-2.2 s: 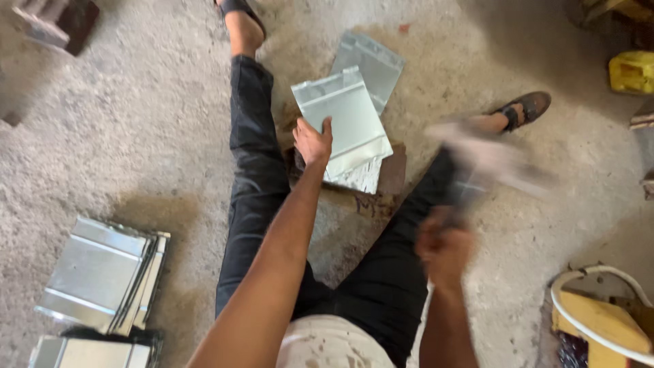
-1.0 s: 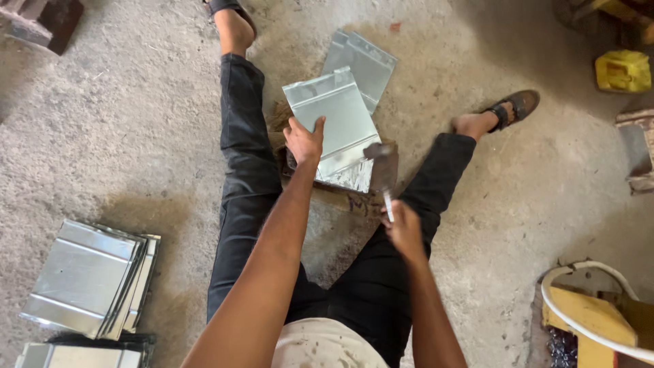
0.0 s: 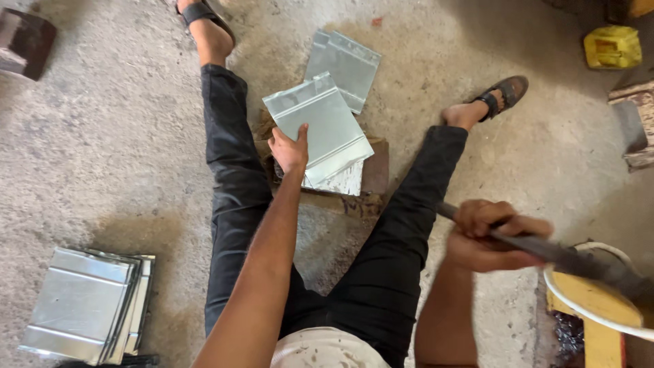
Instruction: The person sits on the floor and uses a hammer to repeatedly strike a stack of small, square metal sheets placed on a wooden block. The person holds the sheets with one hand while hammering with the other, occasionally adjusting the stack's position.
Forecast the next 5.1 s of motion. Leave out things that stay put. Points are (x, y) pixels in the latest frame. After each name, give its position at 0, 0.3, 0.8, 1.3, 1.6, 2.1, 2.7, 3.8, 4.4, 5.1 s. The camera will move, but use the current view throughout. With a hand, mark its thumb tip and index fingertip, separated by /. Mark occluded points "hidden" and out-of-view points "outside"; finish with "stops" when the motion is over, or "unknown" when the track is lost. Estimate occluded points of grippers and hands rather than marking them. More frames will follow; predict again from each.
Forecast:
ball-peen hammer: (557, 256) (382, 172) (468, 214) (440, 154) (391, 177) (378, 221) (380, 205) (374, 208) (366, 195) (532, 208)
square ridged metal sheet: (318, 128) (312, 130) (296, 130) (297, 133) (300, 131) (309, 160) (305, 140) (296, 127) (300, 119) (308, 122)
left hand: (308, 127)/(287, 133) (303, 126)/(283, 130) (282, 127)/(262, 133) (283, 130)/(263, 136) (286, 134)/(264, 136) (299, 194)/(277, 182) (290, 151)/(271, 157) (284, 142)/(254, 140) (289, 117)/(255, 123) (295, 123)/(262, 122)
right hand: (529, 265)/(505, 229) (390, 196)/(380, 208) (424, 210)/(410, 198) (414, 181)/(401, 185) (387, 203)/(379, 213) (370, 232)/(366, 247) (378, 210)/(370, 211) (368, 217)/(374, 214) (364, 201)/(360, 204) (484, 226)/(479, 196)

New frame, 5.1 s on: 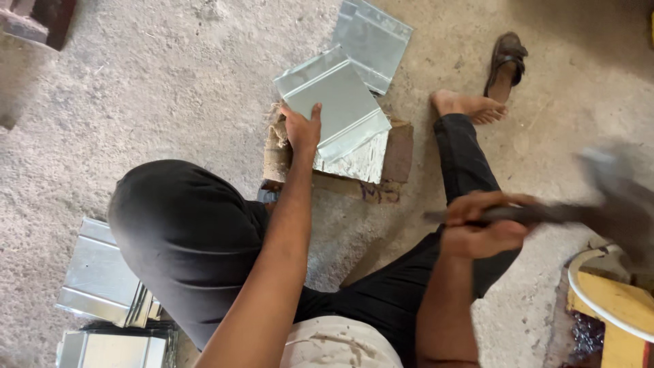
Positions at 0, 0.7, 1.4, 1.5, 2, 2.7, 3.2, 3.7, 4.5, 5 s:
ball-peen hammer: (567, 214) (490, 141) (392, 152) (398, 149) (411, 146) (463, 127) (423, 132) (420, 149) (533, 168) (506, 153)
right hand: (512, 230)/(510, 196) (458, 171)/(453, 158) (394, 160)/(404, 147) (398, 160)/(403, 150) (407, 154)/(404, 151) (451, 167)/(442, 153) (422, 159)/(416, 150) (424, 169)/(416, 173) (487, 201)/(464, 180) (481, 193)/(453, 184)

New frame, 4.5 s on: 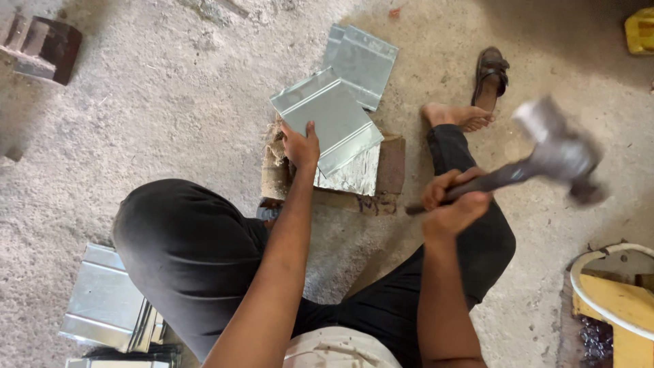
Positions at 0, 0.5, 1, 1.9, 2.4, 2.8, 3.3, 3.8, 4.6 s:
ball-peen hammer: (523, 170) (497, 156) (502, 146) (372, 175) (411, 188) (493, 181) (425, 168) (393, 169) (392, 183)
right hand: (481, 202)/(459, 183) (475, 194)/(449, 188) (482, 185)/(458, 185) (381, 193)/(385, 190) (386, 203)/(384, 199) (453, 220)/(435, 207) (419, 211)/(405, 212) (397, 206)/(389, 216) (382, 203)/(381, 202)

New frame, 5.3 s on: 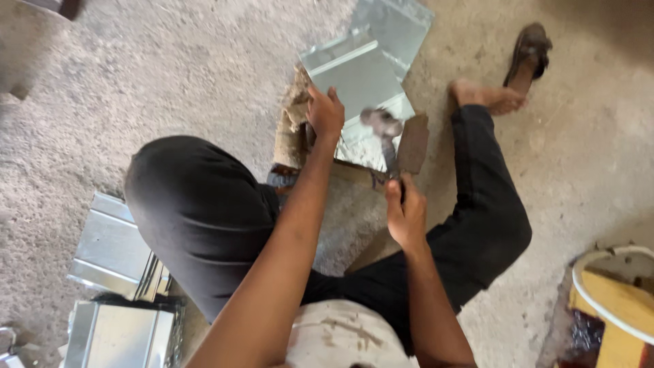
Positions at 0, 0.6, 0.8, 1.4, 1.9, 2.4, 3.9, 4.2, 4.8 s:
ball-peen hammer: (389, 151) (422, 172) (426, 172) (419, 171) (402, 168) (477, 163) (643, 277) (397, 158) (416, 151)
square ridged metal sheet: (357, 85) (338, 90) (338, 110) (352, 134) (342, 93) (347, 92) (345, 98) stops
left hand: (332, 88)/(315, 86) (310, 89)/(291, 80) (310, 79)/(306, 69) (311, 116)/(280, 112) (332, 53)/(298, 47) (339, 57)/(308, 49) (337, 61)/(305, 61) (336, 61)/(305, 58) (337, 70)/(303, 58)
right hand: (392, 188)/(391, 188) (420, 187)/(410, 200) (422, 183)/(412, 195) (409, 183)/(403, 192) (400, 191)/(395, 192) (448, 197)/(433, 207) (613, 293)/(560, 251) (396, 179)/(395, 179) (410, 171)/(404, 183)

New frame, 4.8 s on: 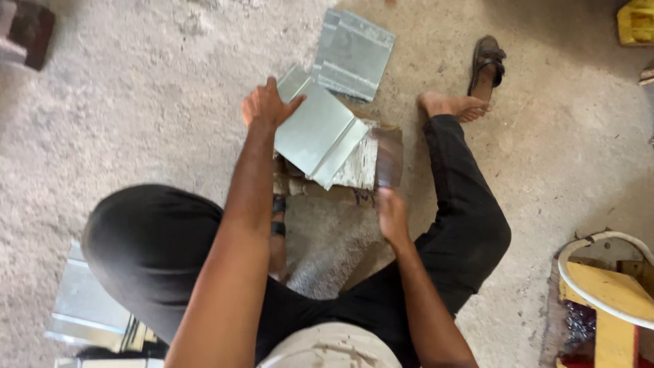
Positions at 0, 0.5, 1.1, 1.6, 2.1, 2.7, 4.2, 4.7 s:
ball-peen hammer: (387, 169) (537, 211) (403, 163) (394, 149) (403, 155) (403, 155) (429, 181) (567, 216)
right hand: (383, 188)/(380, 200) (471, 201)/(440, 192) (399, 178)/(394, 187) (398, 164)/(391, 181) (397, 174)/(392, 186) (406, 171)/(398, 185) (407, 201)/(391, 201) (473, 223)/(452, 200)

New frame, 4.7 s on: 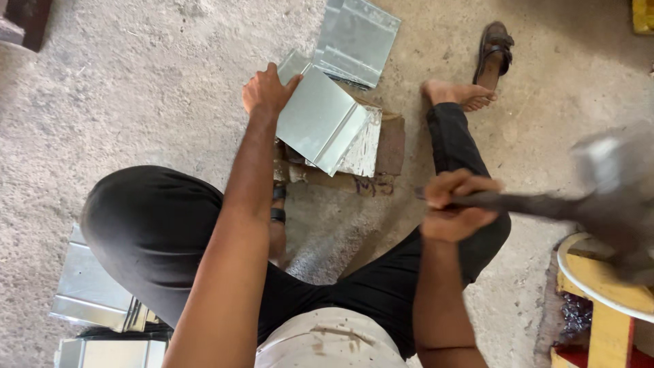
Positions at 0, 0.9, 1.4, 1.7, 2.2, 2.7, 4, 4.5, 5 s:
ball-peen hammer: (572, 209) (383, 160) (422, 191) (492, 132) (385, 163) (377, 180) (390, 185) (564, 266) (576, 170)
right hand: (476, 213)/(456, 190) (379, 180)/(382, 200) (392, 203)/(391, 200) (467, 188)/(444, 189) (385, 193)/(381, 200) (384, 206)/(380, 215) (372, 211)/(378, 205) (465, 252)/(458, 225) (492, 238)/(465, 216)

